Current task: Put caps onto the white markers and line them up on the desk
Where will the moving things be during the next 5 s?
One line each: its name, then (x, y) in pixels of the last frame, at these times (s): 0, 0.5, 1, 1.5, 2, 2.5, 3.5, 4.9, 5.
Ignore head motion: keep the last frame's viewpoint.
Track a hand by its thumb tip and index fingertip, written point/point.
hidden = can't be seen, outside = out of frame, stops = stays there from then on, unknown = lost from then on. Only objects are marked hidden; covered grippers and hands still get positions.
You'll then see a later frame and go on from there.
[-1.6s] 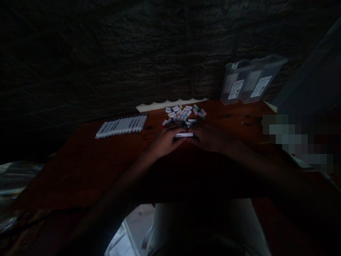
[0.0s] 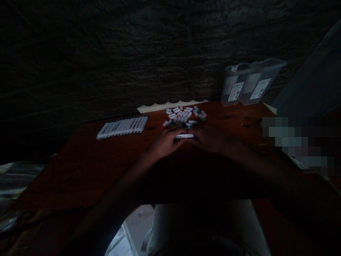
white marker with grey tip: (185, 136) (184, 136) (184, 136) (184, 136) (184, 136) (185, 136) (183, 136) (165, 126) (167, 126)
left hand: (186, 140)/(189, 134) (185, 140)/(189, 133) (186, 140)/(189, 134) (186, 140)/(189, 134) (186, 140)/(190, 133) (186, 140)/(190, 134) (184, 139)/(188, 133) (171, 118)/(171, 117) (171, 118)/(172, 118)
right hand: (189, 140)/(188, 137) (189, 140)/(187, 136) (188, 140)/(186, 136) (188, 140)/(187, 137) (189, 140)/(186, 136) (188, 140)/(186, 136) (188, 141)/(187, 137) (186, 132)/(184, 132) (184, 133)/(183, 134)

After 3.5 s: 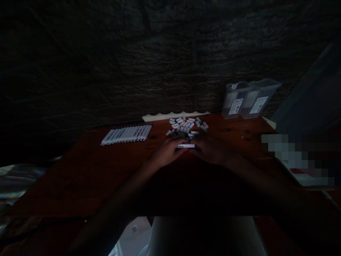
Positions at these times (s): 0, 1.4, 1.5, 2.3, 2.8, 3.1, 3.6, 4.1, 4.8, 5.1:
white marker with grey tip: (186, 146) (169, 136) (171, 136) (173, 142) (170, 136) (169, 135) (175, 139) (177, 142) (169, 134) (169, 133)
left hand: (187, 149)/(191, 143) (175, 129)/(176, 127) (176, 129)/(176, 128) (183, 136)/(181, 132) (176, 130)/(176, 129) (173, 126)/(176, 125) (183, 139)/(186, 141) (184, 138)/(185, 137) (167, 125)/(173, 125) (165, 125)/(169, 123)
right hand: (191, 150)/(190, 147) (189, 142)/(187, 141) (188, 143)/(186, 143) (187, 139)/(184, 136) (196, 132)/(192, 131) (198, 133)/(192, 131) (193, 132)/(193, 127) (198, 123)/(194, 124) (193, 133)/(193, 131) (190, 138)/(191, 136)

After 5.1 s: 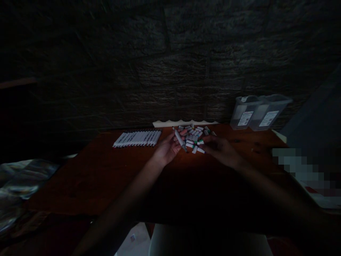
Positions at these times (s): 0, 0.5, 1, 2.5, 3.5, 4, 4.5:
white marker with grey tip: (180, 139) (178, 136) (176, 135) (179, 136) (187, 141) (189, 150) (188, 153)
left hand: (176, 132)/(181, 131) (174, 129)/(176, 125) (172, 127)/(176, 123) (180, 130)/(181, 126) (187, 137)/(188, 134) (190, 145)/(197, 143) (191, 146)/(198, 147)
right hand: (201, 146)/(201, 144) (199, 147)/(198, 144) (198, 150)/(197, 145) (211, 137)/(210, 134) (205, 151)/(201, 153) (209, 136)/(204, 133) (213, 131)/(209, 130)

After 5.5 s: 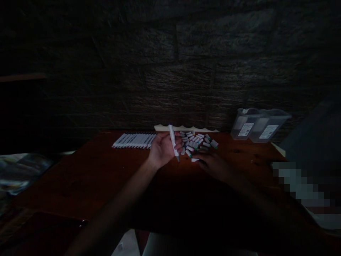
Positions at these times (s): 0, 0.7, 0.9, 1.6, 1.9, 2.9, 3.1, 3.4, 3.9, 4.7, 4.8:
white marker with grey tip: (174, 143) (161, 144) (162, 146) (176, 149) (176, 145) (167, 140) (169, 143) (171, 145) (164, 149) (171, 149) (173, 152)
white marker cap with dark end: (171, 129) (146, 135) (150, 136) (173, 134) (171, 131) (166, 128) (169, 129) (168, 128) (156, 133) (109, 168) (109, 168)
white marker cap: (196, 160) (192, 160) (194, 158) (201, 155) (203, 156) (193, 160) (191, 169) (190, 169) (188, 170) (188, 167) (186, 170)
left hand: (168, 130)/(177, 136) (137, 128)/(151, 147) (141, 127)/(154, 144) (170, 130)/(180, 133) (172, 132)/(175, 129) (166, 130)/(170, 124) (165, 132)/(170, 124) (167, 131)/(171, 123) (156, 130)/(156, 135) (166, 132)/(168, 133) (167, 133)/(167, 134)
right hand: (198, 161)/(190, 159) (193, 165)/(188, 160) (196, 162)/(191, 156) (203, 158)/(197, 153) (204, 159)/(199, 157) (196, 167)/(193, 162) (192, 174)/(190, 167) (191, 175)/(189, 168) (190, 175)/(189, 170) stops

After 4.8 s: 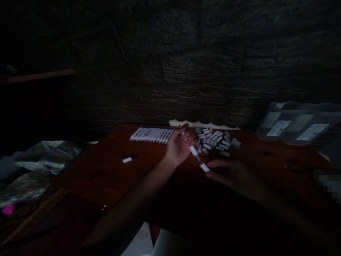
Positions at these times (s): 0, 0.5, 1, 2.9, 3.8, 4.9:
white marker with grey tip: (192, 147) (196, 149) (198, 146) (219, 140) (221, 145) (221, 148)
white marker cap with dark end: (128, 159) (128, 159) (128, 159) (138, 151) (196, 137) (195, 134)
white marker cap: (205, 168) (206, 164) (212, 157) hidden hidden hidden
left hand: (185, 127)/(186, 127) (193, 136)/(194, 129) (177, 122)/(202, 127) (144, 153)/(144, 154) (197, 140)/(198, 135) (195, 135)/(193, 131)
right hand: (209, 173)/(205, 168) (209, 172)/(205, 167) (213, 163)/(210, 156) (226, 147)/(218, 150) (225, 147)/(223, 158) (222, 152)/(218, 151)

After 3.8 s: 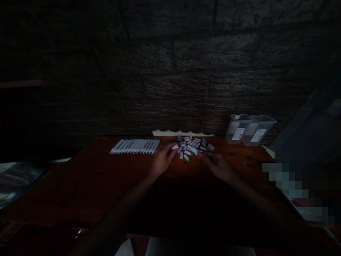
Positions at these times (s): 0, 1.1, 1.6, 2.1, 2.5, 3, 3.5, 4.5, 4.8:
white marker with grey tip: (197, 152) (197, 155) (195, 158) (191, 167) (191, 165) (188, 168) (202, 144) hidden hidden
white marker cap with dark end: (175, 147) (174, 145) (180, 153) (178, 163) (179, 163) (187, 150) (195, 138) hidden hidden
left hand: (178, 150)/(179, 144) (176, 145)/(174, 141) (185, 154)/(184, 158) (183, 154)/(180, 167) (185, 156)/(186, 165) (185, 158)/(186, 165) (177, 148)/(181, 149) (166, 148)/(170, 153) (153, 144)/(154, 142)
right hand: (199, 153)/(200, 163) (198, 158)/(195, 157) (196, 162)/(192, 159) (191, 171)/(186, 168) (192, 170)/(191, 170) (191, 167)/(191, 176) (204, 149)/(201, 156) unknown

